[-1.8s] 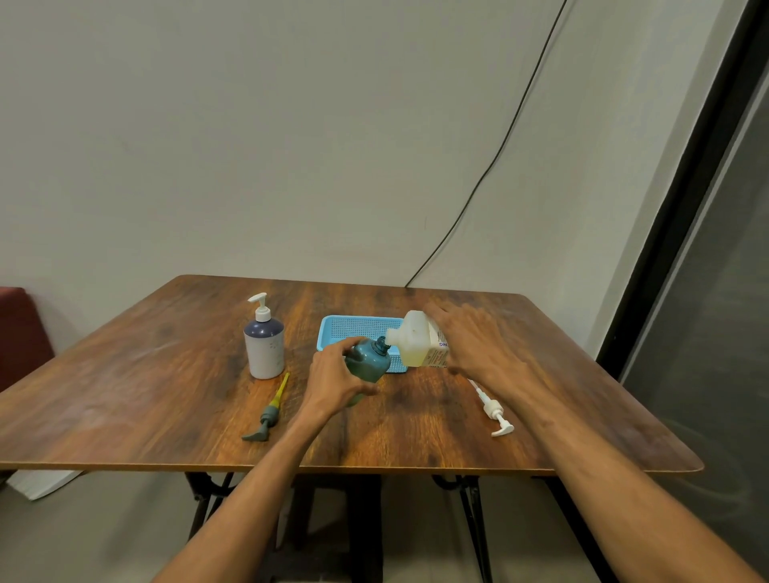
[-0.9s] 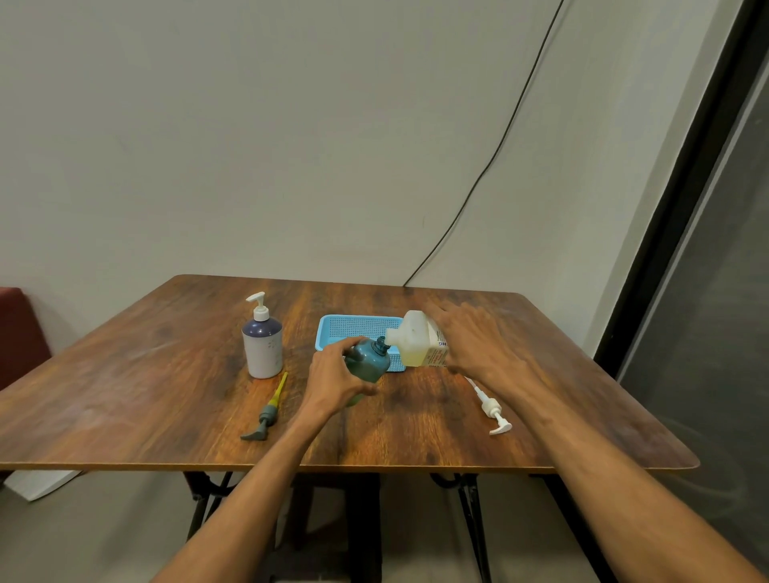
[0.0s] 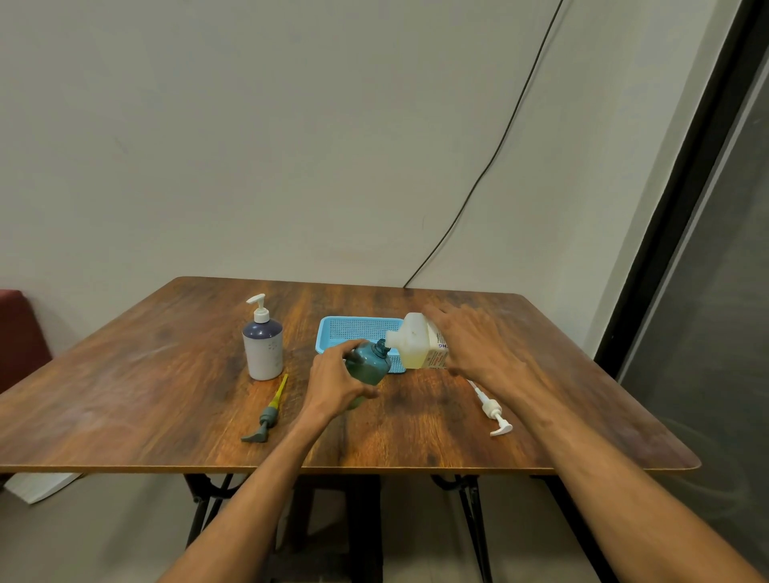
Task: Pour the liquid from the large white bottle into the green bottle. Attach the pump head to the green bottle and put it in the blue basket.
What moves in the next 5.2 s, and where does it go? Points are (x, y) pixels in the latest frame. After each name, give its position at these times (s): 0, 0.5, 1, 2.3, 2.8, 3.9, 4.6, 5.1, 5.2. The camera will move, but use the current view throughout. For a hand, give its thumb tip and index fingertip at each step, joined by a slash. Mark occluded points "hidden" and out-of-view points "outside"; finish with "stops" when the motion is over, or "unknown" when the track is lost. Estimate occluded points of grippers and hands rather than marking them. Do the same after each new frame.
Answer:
green bottle: (368, 365) (368, 367) (366, 370) (356, 383) (356, 387) stops
large white bottle: (421, 343) (421, 345) (420, 347) (430, 374) (437, 384) stops
green pump head with yellow tube: (269, 416) (269, 416) (269, 416) (269, 416) (269, 416) (269, 416) (268, 414) (288, 351) (300, 338)
left hand: (382, 390)/(363, 341) (382, 391)/(365, 343) (380, 394)/(364, 346) (381, 395)/(344, 358) (380, 401)/(345, 363) (312, 412)/(297, 386) (278, 419)/(267, 405) (301, 355)/(289, 338) (314, 341)/(303, 325)
right hand: (435, 361)/(424, 313) (432, 362)/(425, 318) (435, 366)/(424, 318) (404, 393)/(444, 348) (410, 401)/(448, 359) (360, 400)/(379, 377) (335, 407)/(372, 375) stops

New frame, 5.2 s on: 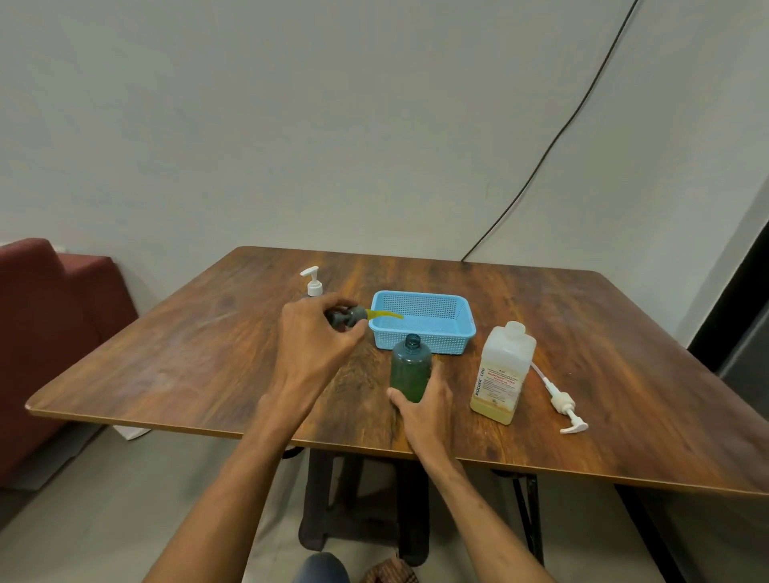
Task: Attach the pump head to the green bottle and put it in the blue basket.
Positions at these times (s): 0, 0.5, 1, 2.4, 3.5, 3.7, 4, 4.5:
green pump head with yellow tube: (353, 316) (380, 303) (408, 317) (415, 327) stops
left hand: (368, 319)/(356, 302) (395, 309)/(385, 298) (414, 329)/(404, 322) (428, 338)/(414, 322) (417, 344)/(411, 318) (427, 337)/(413, 322) (414, 342)/(410, 316) (413, 344)/(412, 320)

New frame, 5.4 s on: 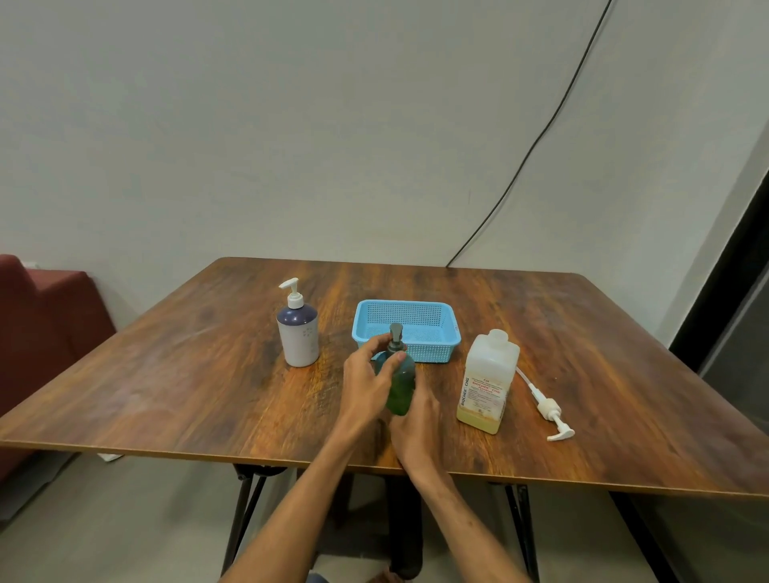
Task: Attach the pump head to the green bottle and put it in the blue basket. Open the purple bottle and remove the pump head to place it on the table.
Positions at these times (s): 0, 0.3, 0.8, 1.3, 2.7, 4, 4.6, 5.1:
green bottle: (400, 382) (400, 382) (401, 382) (400, 382) (393, 309) (376, 315) stops
green pump head with yellow tube: (395, 341) (395, 342) (395, 342) (395, 342) (400, 272) (378, 291) stops
left hand: (399, 353)/(397, 337) (407, 351)/(391, 336) (407, 349)/(395, 334) (407, 354)/(395, 339) (357, 309)/(348, 289) (341, 323)/(336, 306) (302, 335)/(271, 315) (312, 327)/(290, 297)
right hand: (377, 403)/(405, 364) (377, 403)/(407, 363) (374, 405)/(405, 364) (375, 402)/(406, 363) (374, 318)/(404, 291) (377, 326)/(400, 297) (309, 361)/(326, 326) (288, 342)/(306, 307)

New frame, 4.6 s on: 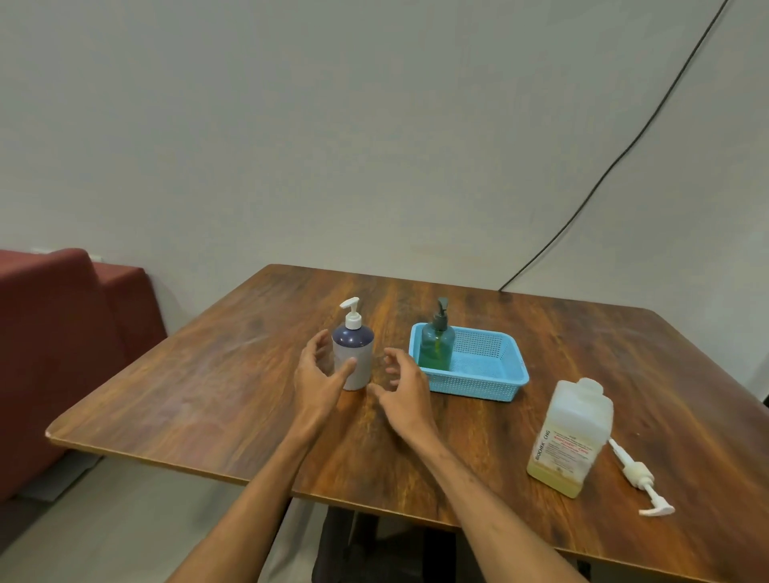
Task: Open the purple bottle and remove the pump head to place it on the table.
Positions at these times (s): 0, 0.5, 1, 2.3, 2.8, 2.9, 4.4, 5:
purple bottle with white label: (352, 356) (355, 352) (431, 400) (455, 422) stops
white pump head: (353, 317) (355, 314) (436, 359) (464, 377) (464, 377) (464, 380) (437, 298) (376, 398)
left hand: (360, 360)/(328, 334) (370, 351)/(348, 316) (455, 406)/(425, 356) (466, 383)/(460, 366) (467, 385)/(453, 364) (477, 389)/(453, 359) (444, 305)/(419, 285) (386, 397)/(375, 382)
right hand: (364, 387)/(384, 351) (344, 365)/(364, 328) (419, 414)/(445, 369) (433, 438)/(466, 389) (432, 437)/(468, 389) (433, 439)/(468, 389) stops

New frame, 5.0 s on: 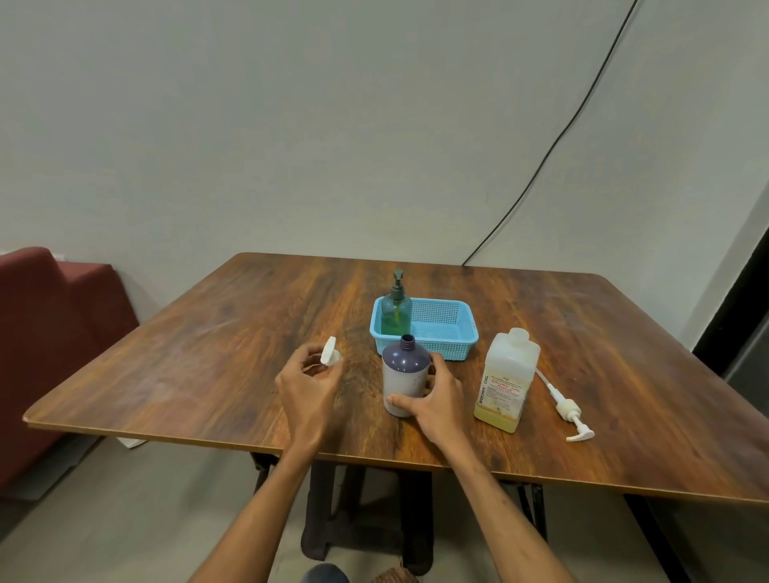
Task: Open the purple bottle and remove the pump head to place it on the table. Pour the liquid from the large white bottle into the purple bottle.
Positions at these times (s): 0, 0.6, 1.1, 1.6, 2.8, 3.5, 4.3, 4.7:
large white bottle: (507, 380) (507, 380) (507, 380) (507, 380) (503, 368) (504, 338) (511, 335) (514, 335)
purple bottle with white label: (405, 376) (405, 377) (406, 377) (404, 381) (432, 363) (440, 356) (443, 363) (444, 363)
white pump head: (330, 356) (334, 394) (330, 394) (316, 402) stops
left hand: (344, 358)/(333, 345) (347, 397)/(342, 385) (356, 399)/(339, 375) (377, 391)/(357, 360) (458, 381)/(414, 335) (466, 380)/(423, 325) (466, 387)/(425, 330) (467, 388)/(426, 331)
right hand: (387, 397)/(422, 352) (387, 397)/(423, 350) (385, 396)/(424, 353) (430, 380)/(456, 355) (482, 392)/(514, 343) (508, 374)/(516, 316) (528, 365)/(529, 306) (525, 363)/(529, 303)

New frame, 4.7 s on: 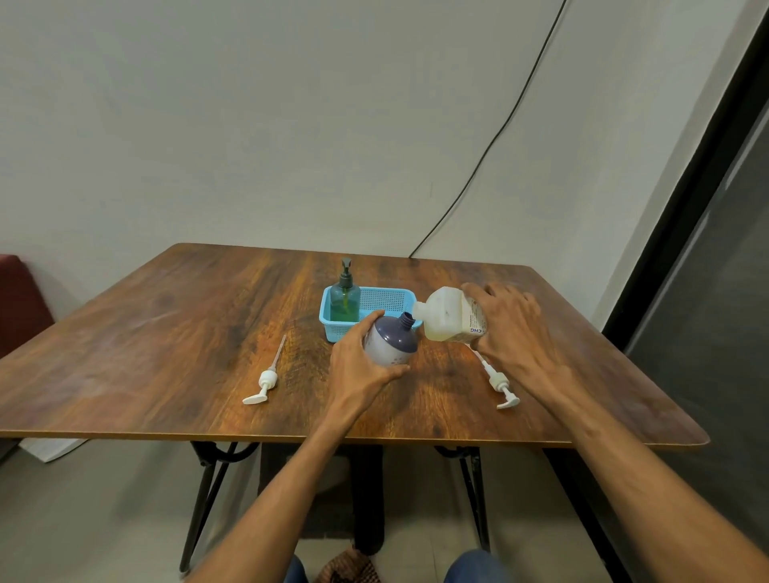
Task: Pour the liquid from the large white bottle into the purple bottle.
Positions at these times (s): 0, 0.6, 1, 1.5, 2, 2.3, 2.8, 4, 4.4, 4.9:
right hand: (462, 340)/(465, 286) (468, 336)/(467, 284) (471, 332)/(467, 282) (470, 331)/(466, 283) (473, 332)/(466, 282) (474, 331)/(467, 280) (478, 331)/(467, 281) (472, 332)/(467, 279) stops

